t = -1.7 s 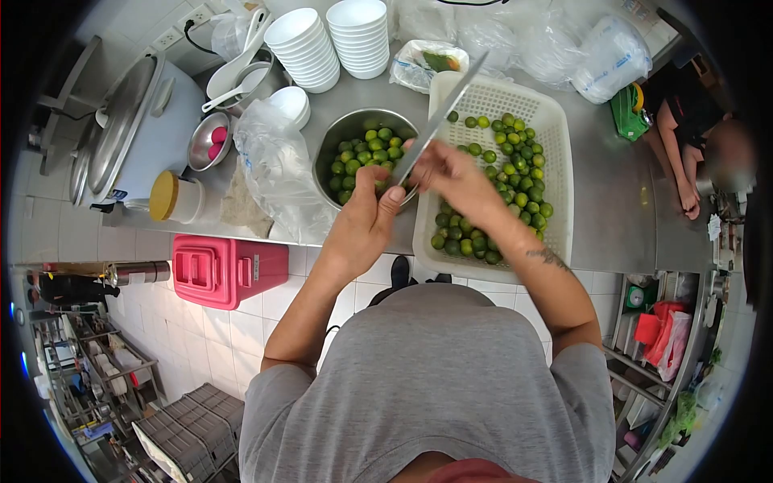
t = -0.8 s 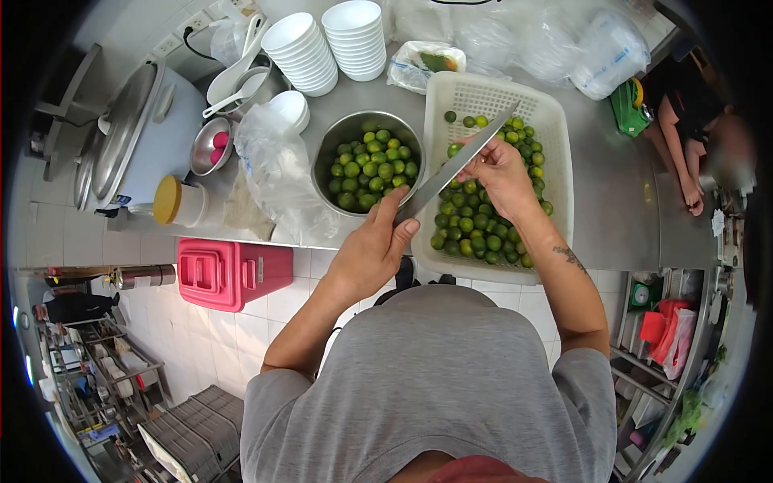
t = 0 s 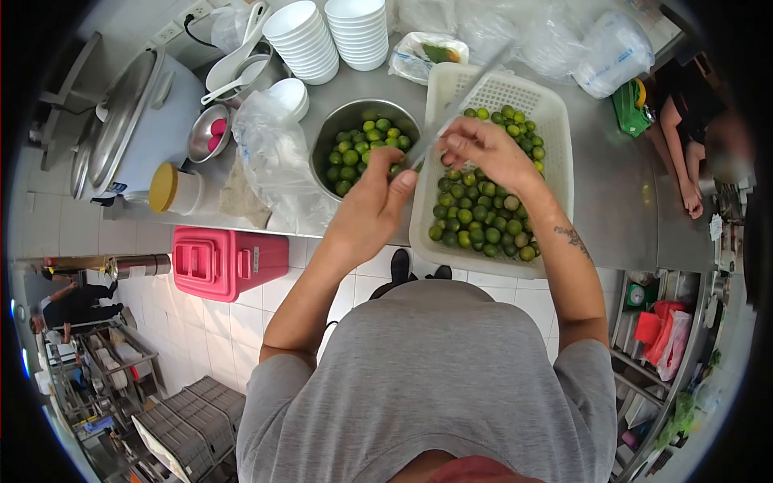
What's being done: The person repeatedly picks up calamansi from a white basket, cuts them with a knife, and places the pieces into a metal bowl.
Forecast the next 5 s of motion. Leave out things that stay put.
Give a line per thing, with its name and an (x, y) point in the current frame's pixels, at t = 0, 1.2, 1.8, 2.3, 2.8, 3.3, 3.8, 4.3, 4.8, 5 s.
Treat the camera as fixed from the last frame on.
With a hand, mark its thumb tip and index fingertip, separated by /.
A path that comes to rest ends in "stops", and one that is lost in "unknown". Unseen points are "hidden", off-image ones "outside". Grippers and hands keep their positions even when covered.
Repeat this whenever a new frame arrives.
long kitchen knife: (432, 133) (442, 167) (407, 144) (402, 148) (438, 172) (431, 160) (401, 125) (401, 141) (430, 170) (433, 173)
green calamansi: hidden hidden hidden (470, 134) (447, 144) hidden hidden hidden hidden hidden
left hand: (408, 171)/(398, 158) (417, 210)/(407, 172) (387, 185)/(377, 170) (380, 194)/(371, 169) (415, 212)/(404, 177) (412, 201)/(402, 170) (386, 156)/(376, 147) (384, 178)/(377, 151) (411, 203)/(401, 170) (414, 209)/(403, 170)
right hand: (445, 144)/(440, 138) (430, 188)/(421, 171) (475, 144)/(464, 129) (476, 136)/(466, 124) (455, 150)/(447, 140) (419, 182)/(416, 179) (455, 117)/(450, 110) (457, 123)/(452, 121) (466, 140)/(452, 124) (458, 148)/(446, 133)

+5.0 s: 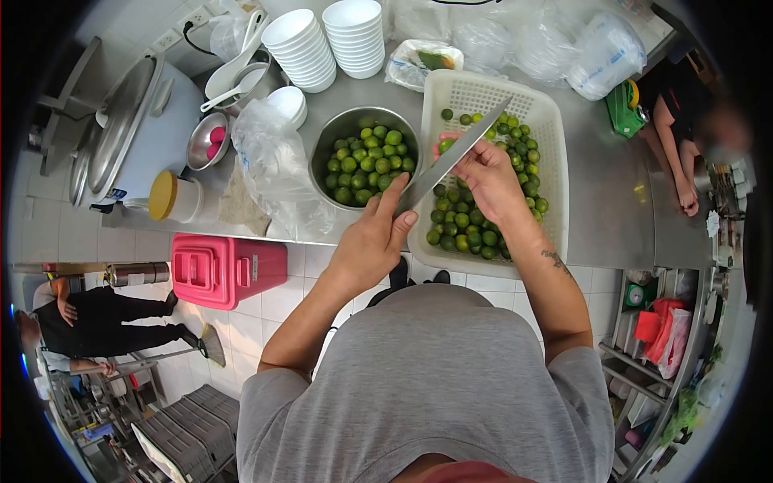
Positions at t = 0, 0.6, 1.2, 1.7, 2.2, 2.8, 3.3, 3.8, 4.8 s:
long kitchen knife: (430, 178) (427, 151) (382, 142) (431, 172) (422, 157) (362, 119) (411, 155) (427, 163) (434, 143)
yellow-green calamansi: hidden (463, 115) (463, 115) (463, 115) (463, 115) (463, 115) (455, 127) (424, 149) hidden
left hand: (412, 213)/(401, 175) (402, 191)/(396, 167) (368, 177)/(357, 149) (410, 210)/(397, 171) (404, 193)/(396, 166) (348, 153)/(341, 137) (391, 190)/(387, 164) (410, 199)/(398, 161) (418, 176)/(403, 164)
right hand: (454, 153)/(442, 138) (422, 173)/(409, 166) (448, 144)/(439, 132) (450, 156)/(438, 138) (409, 183)/(397, 170) (479, 123)/(470, 111) (466, 131)/(455, 121) (434, 159)/(427, 145) (414, 174)/(412, 172)

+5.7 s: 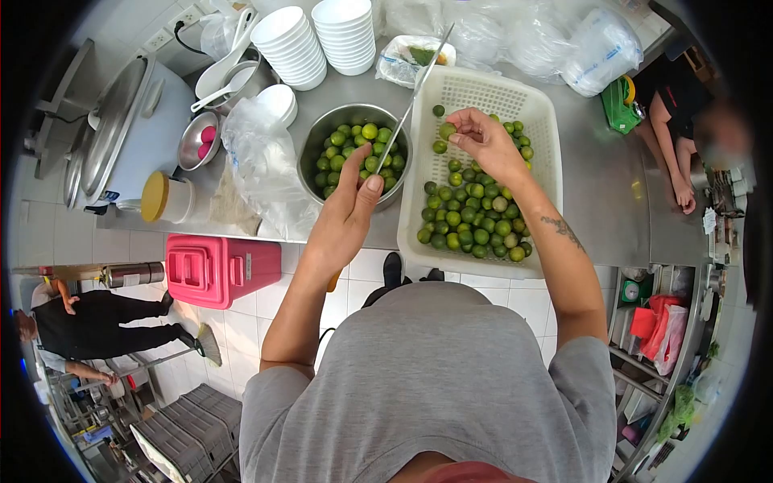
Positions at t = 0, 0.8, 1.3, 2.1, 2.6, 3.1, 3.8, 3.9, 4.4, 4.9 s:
long kitchen knife: (393, 138) (358, 146) (334, 153) (236, 134) (418, 162) (418, 153) (388, 139) (377, 137) (381, 144) (409, 153)
yellow-green calamansi: (447, 130) (446, 135) (337, 171) hidden hidden hidden hidden hidden hidden hidden
yellow-green calamansi: (440, 146) (440, 146) (440, 146) (439, 147) (438, 135) (405, 152) hidden hidden hidden hidden
green calamansi: hidden hidden (454, 123) (454, 123) (454, 123) (454, 123) (454, 123) (454, 123) (437, 115) (415, 132)
right hand: (451, 138)/(447, 125) (456, 135)/(438, 126) (350, 185)/(339, 138) (440, 153)/(439, 141) (448, 139)/(436, 126) (415, 159)/(404, 147) (416, 137)/(411, 129) (450, 119)/(450, 109) (448, 115)/(434, 107) (423, 134)/(418, 130)

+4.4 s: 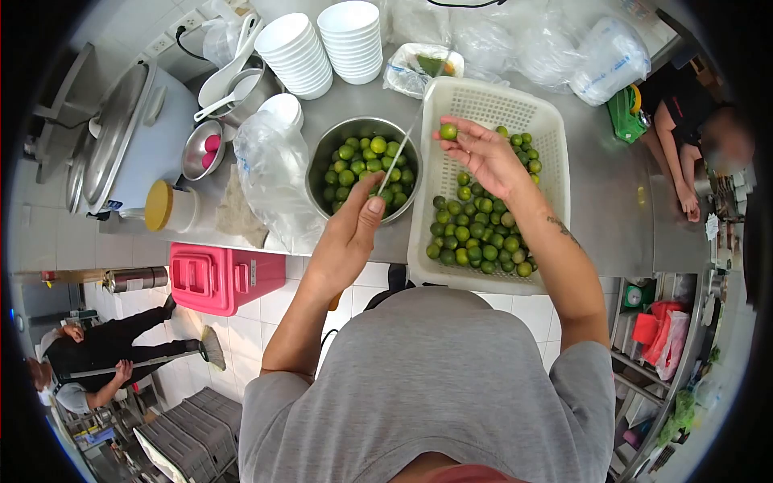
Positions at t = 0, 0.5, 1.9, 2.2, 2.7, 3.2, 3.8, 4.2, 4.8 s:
long kitchen knife: (394, 164) (422, 175) (366, 142) (402, 161) (448, 178) (434, 146) (400, 143) (423, 168) (436, 173)
green calamansi: (448, 132) (427, 151) hidden hidden hidden hidden hidden hidden hidden
dark green calamansi: (447, 124) (447, 124) (446, 126) (460, 121) (464, 133) hidden hidden hidden hidden
green calamansi: hidden hidden hidden hidden hidden hidden hidden (452, 151) (422, 169)
left hand: (379, 197)/(376, 176) (403, 217)/(391, 177) (350, 174)/(344, 150) (388, 195)/(377, 171) (436, 217)/(414, 184) (423, 184)/(407, 157) (386, 175)/(375, 159) (403, 207)/(396, 179) (417, 213)/(406, 172)
right hand: (460, 132)/(445, 123) (436, 153)/(431, 148) (447, 125)/(444, 114) (469, 123)/(456, 111) (471, 138)/(460, 126) (425, 165)/(415, 156) (462, 182)/(458, 170) (460, 155)/(447, 137) (431, 182)/(421, 164)

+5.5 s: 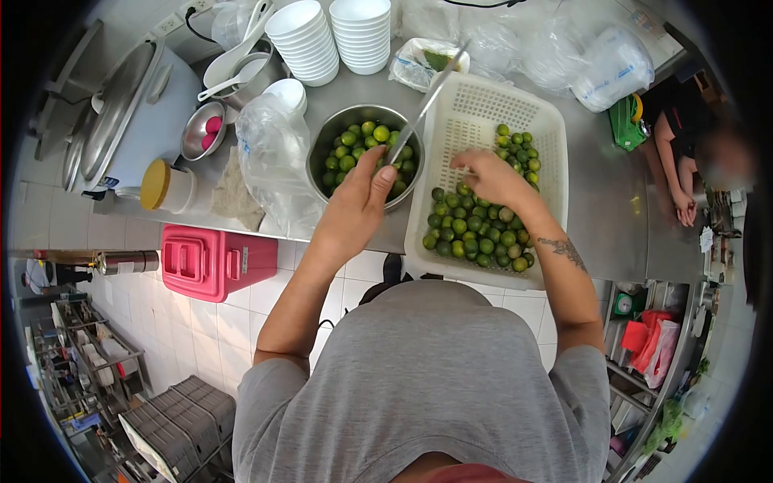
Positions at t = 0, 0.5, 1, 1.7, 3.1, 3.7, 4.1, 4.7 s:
long kitchen knife: (405, 136) (419, 170) (435, 175) (403, 142) (422, 158) (417, 158) (392, 147) (429, 164)
green calamansi: (464, 188) (451, 158) (431, 161) hidden hidden hidden hidden hidden
green calamansi: hidden hidden hidden hidden (408, 156) (389, 189) hidden hidden
left hand: (390, 169)/(379, 150) (398, 206)/(390, 175) (411, 217)/(403, 175) (390, 175)/(377, 146) (403, 201)/(391, 162) (401, 189)/(391, 178) (377, 183)/(364, 169) (409, 202)/(399, 175)
right hand: (466, 178)/(455, 167) (457, 161)/(442, 141) (437, 172)/(426, 158) (488, 123)/(494, 112) (425, 158)/(409, 150) (409, 181)/(393, 175) (514, 159)/(500, 146) (478, 149)/(467, 133)

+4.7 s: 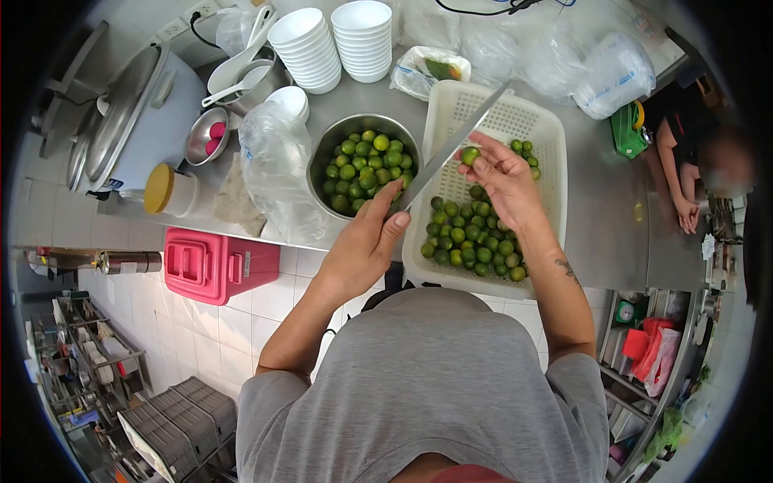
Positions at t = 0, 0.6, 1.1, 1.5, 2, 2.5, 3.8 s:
long kitchen knife: (425, 175) (445, 179) (442, 178) (381, 153) (374, 151) (395, 151) (446, 176)
green calamansi: (470, 156) (428, 182) hidden hidden hidden hidden hidden
left hand: (405, 213)/(396, 185) (421, 222)/(413, 183) (423, 205)/(413, 187) (368, 187)/(356, 169) (363, 185)/(352, 167) (384, 185)/(372, 166) (428, 215)/(413, 173)
right hand: (475, 160)/(464, 143) (435, 193)/(423, 174) (436, 204)/(423, 184) (489, 254)/(481, 220) (484, 172)/(475, 167) (466, 183)/(463, 168) (447, 172)/(436, 157)

